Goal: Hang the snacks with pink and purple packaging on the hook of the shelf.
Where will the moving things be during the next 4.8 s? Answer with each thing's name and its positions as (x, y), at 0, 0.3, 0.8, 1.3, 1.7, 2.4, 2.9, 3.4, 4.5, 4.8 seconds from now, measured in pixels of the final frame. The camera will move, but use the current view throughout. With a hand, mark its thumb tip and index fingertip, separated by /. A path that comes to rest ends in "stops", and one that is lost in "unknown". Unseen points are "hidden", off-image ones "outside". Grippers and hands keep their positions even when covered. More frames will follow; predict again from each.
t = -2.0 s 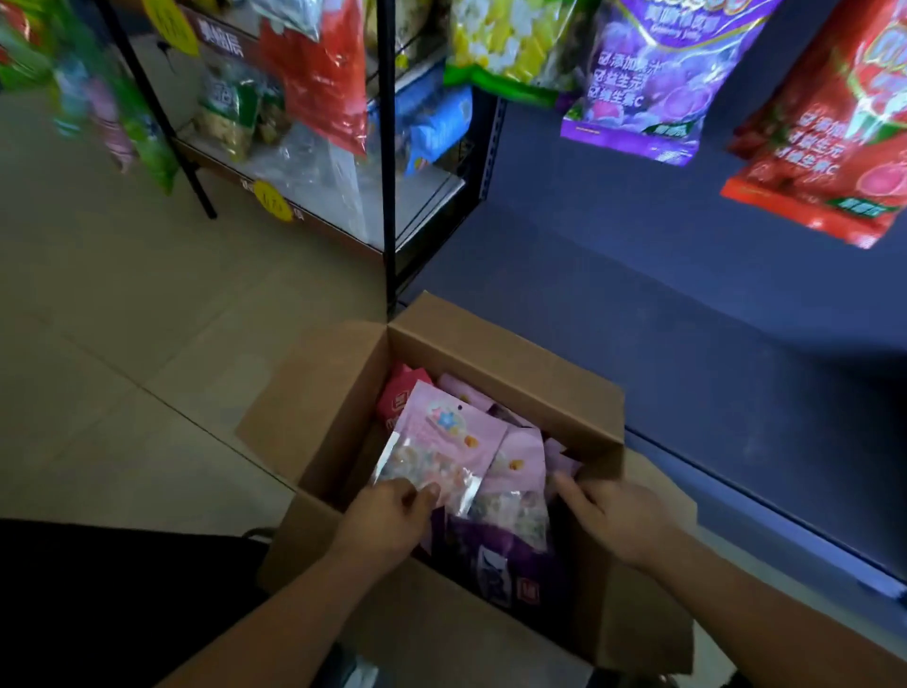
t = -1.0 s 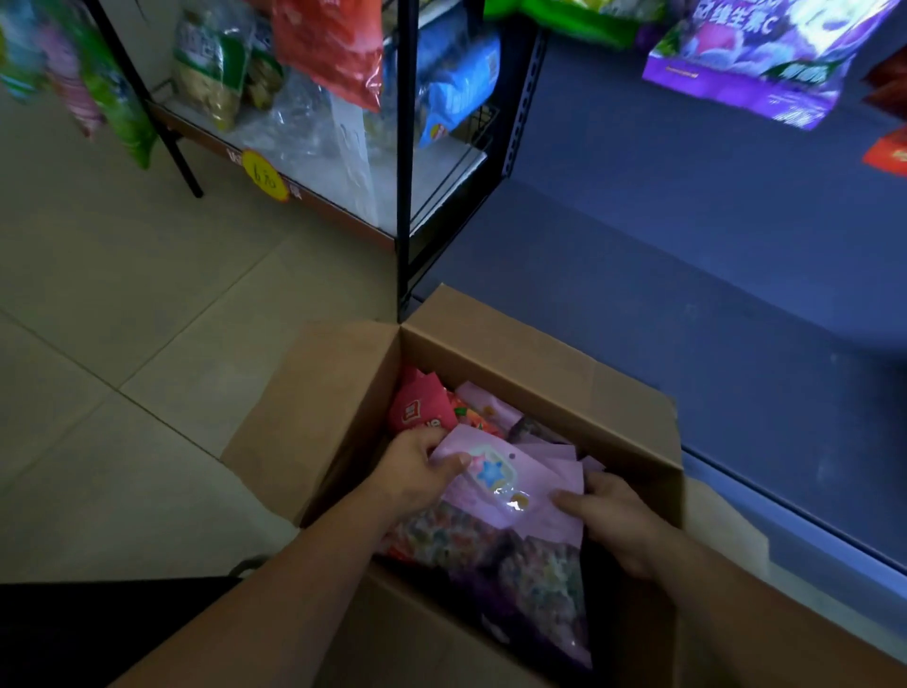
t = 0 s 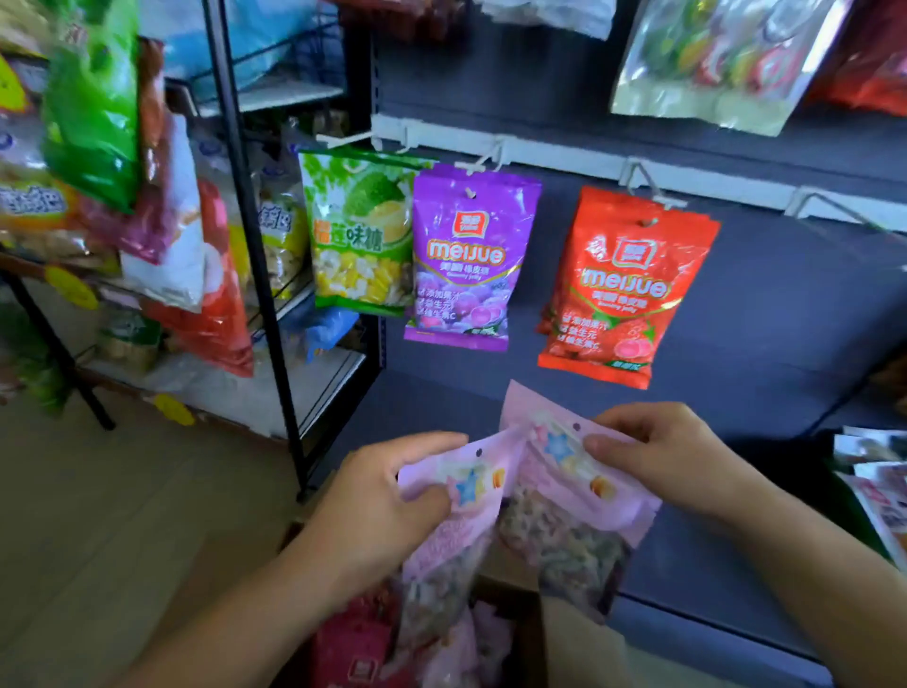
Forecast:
lilac star candy bag: (448, 542) (544, 488) (681, 394) (704, 380) (711, 398) (709, 381) (750, 377) (706, 369) (756, 334) (756, 334)
lilac star candy bag: (570, 499) (710, 438) outside outside outside (832, 281) (762, 249) stops
left hand: (443, 488)/(467, 443) (576, 428)/(598, 418) (857, 277)/(856, 281) (893, 262)/(891, 275) (887, 292)/(882, 309) (876, 277)/(877, 284) outside outside (716, 391)/(686, 365) (588, 516)/(566, 484)
right hand: (591, 443)/(582, 448) (733, 392)/(732, 403) outside outside outside outside outside outside (806, 350)/(808, 303) (627, 509)/(623, 473)

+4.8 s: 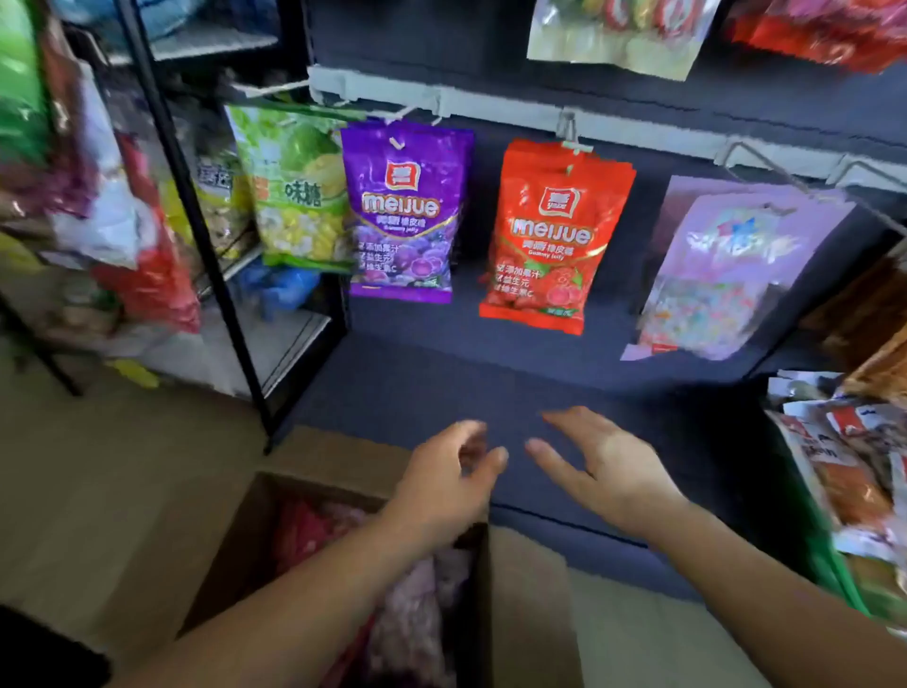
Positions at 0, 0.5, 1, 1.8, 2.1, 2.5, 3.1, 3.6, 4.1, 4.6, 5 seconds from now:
pink Meijue gummy bag: hidden hidden hidden hidden hidden hidden hidden hidden hidden (386, 541) (390, 504)
pink Meijue gummy bag: hidden (321, 615) (321, 615) (326, 628) (324, 636) (364, 624) (414, 660) (415, 662) (408, 656) (410, 656) (379, 606)
left hand: (502, 448)/(489, 423) (345, 634)/(343, 648) (295, 638)/(269, 672) (252, 617)/(192, 527) (250, 626)/(194, 528) (297, 597)/(280, 542) (368, 601)/(362, 568) (379, 598)/(363, 607) (367, 594)/(349, 542) (366, 590)/(368, 545) (354, 533)/(361, 541)
right hand: (536, 440)/(543, 412) (435, 586)/(440, 575) (383, 605)/(419, 626) (285, 602)/(311, 559) (319, 593)/(313, 576) (339, 582)/(328, 568) (392, 624)/(373, 566) (390, 560)/(389, 576) (375, 517)/(364, 541) (406, 540)/(397, 551) (407, 504)/(414, 518)

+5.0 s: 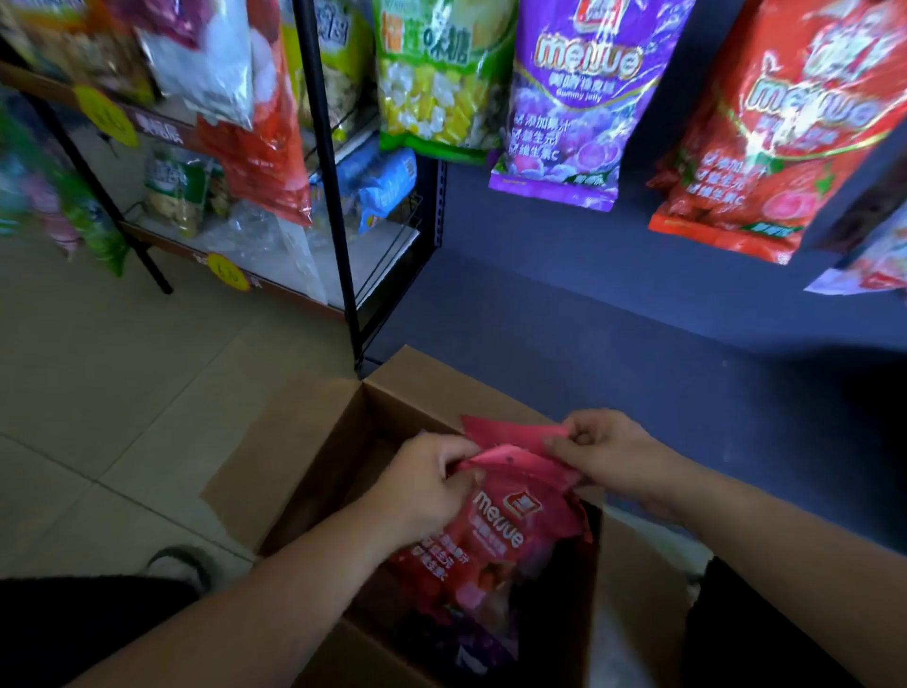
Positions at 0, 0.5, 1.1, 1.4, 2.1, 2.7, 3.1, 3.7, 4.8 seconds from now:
pink Meijue gummy bag: (527, 440) (623, 381) outside outside outside outside outside hidden hidden
pink Meijue gummy bag: (482, 536) (514, 468) (696, 410) outside outside outside outside outside outside
pink Meijue gummy bag: hidden hidden (563, 432) (743, 405) outside outside outside outside outside
left hand: (485, 465)/(493, 475) (527, 399)/(544, 387) (695, 331)/(741, 321) outside outside outside outside outside outside
right hand: (544, 442)/(554, 459) (635, 371)/(621, 369) (891, 325)/outside outside outside outside outside outside outside

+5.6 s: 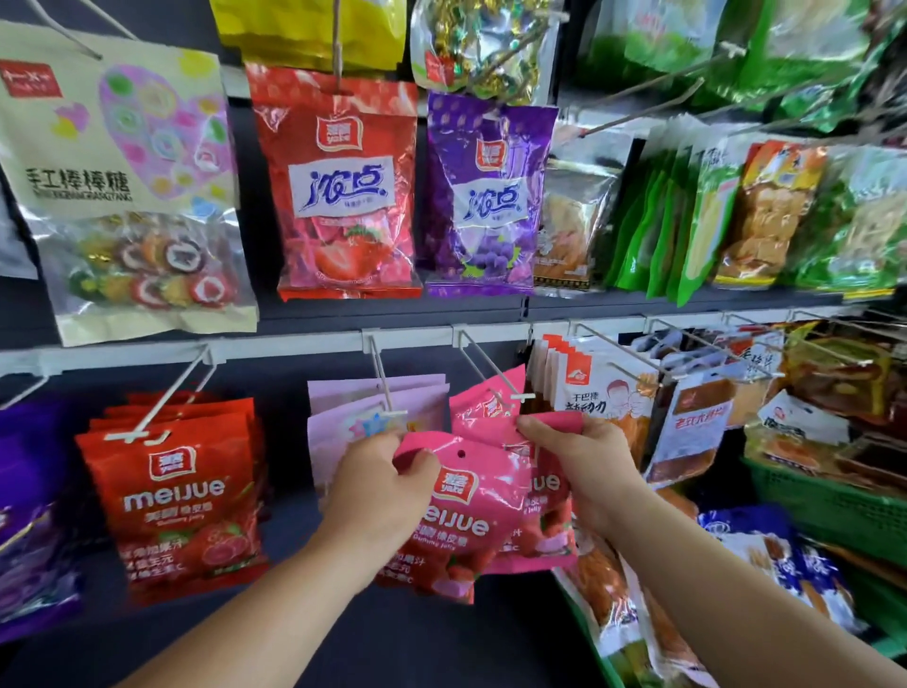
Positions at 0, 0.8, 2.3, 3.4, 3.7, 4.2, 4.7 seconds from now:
pink Meijue gummy bag: (546, 494) (508, 409) hidden hidden hidden hidden hidden
pink Meijue gummy bag: (451, 518) (481, 491) (502, 440) (502, 440) (502, 440) (502, 440) hidden
pink Meijue gummy bag: outside outside outside outside (440, 613) (517, 489) (504, 479)
left hand: (435, 443)/(439, 454) (486, 419)/(483, 424) outside (367, 668)/(357, 662) (436, 526)/(433, 527) (497, 408)/(492, 414) (494, 402)/(483, 402)
right hand: (513, 428)/(524, 428) (522, 389)/(529, 391) outside (399, 609)/(402, 598) (485, 501)/(487, 492) (562, 417)/(558, 420) (537, 435)/(558, 413)

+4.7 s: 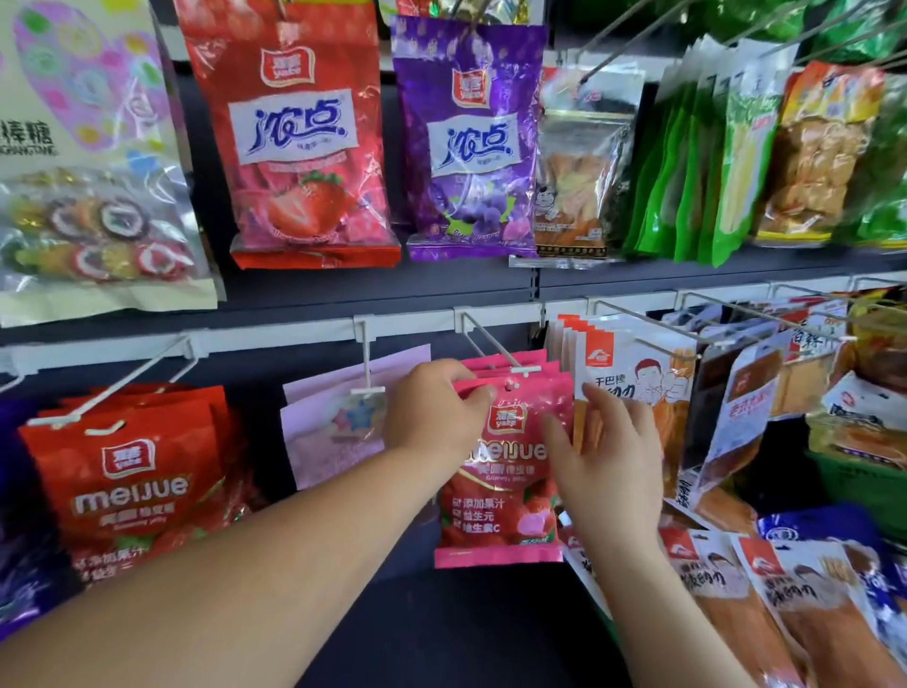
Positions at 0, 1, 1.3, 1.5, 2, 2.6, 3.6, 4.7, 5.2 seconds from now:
pink Meijue gummy bag: (503, 468) (525, 455) stops
left hand: (493, 382)/(482, 383) outside outside outside outside outside outside outside outside
right hand: (546, 418)/(571, 392) outside outside outside outside outside outside outside outside

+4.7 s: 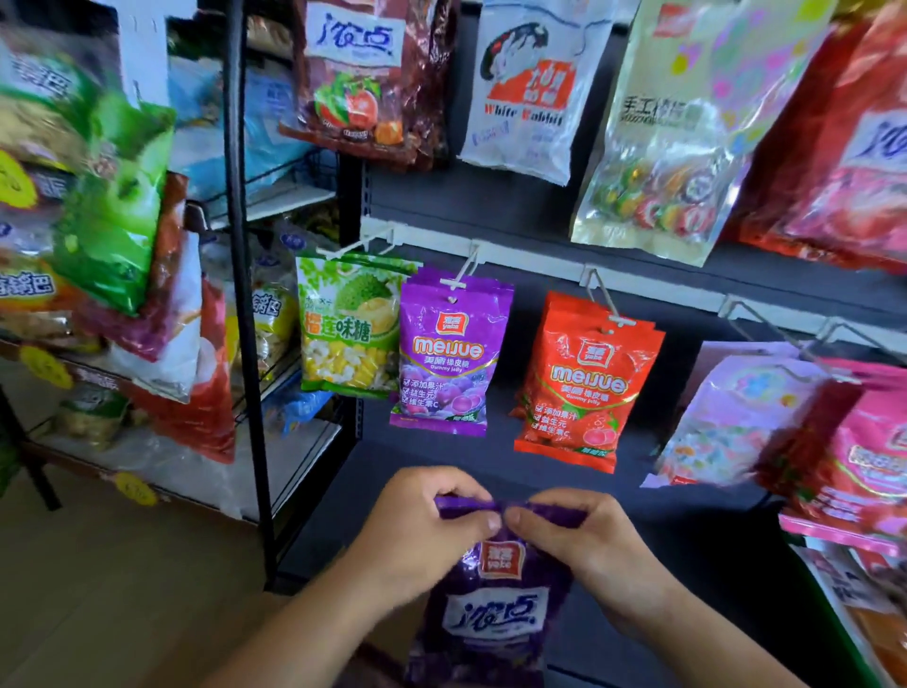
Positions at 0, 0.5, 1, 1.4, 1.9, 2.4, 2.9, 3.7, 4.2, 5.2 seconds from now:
purple grape candy bag: (493, 603) (449, 453) (596, 333) (898, 320) outside outside outside outside hidden hidden
left hand: (498, 517)/(493, 513) (457, 364)/(441, 367) (576, 230)/(572, 209) (857, 184)/(849, 183) outside outside outside (644, 509)/(625, 464) outside outside
right hand: (507, 510)/(513, 530) (473, 367)/(468, 371) (641, 213)/(641, 230) outside outside outside outside (652, 516)/(667, 569) outside outside

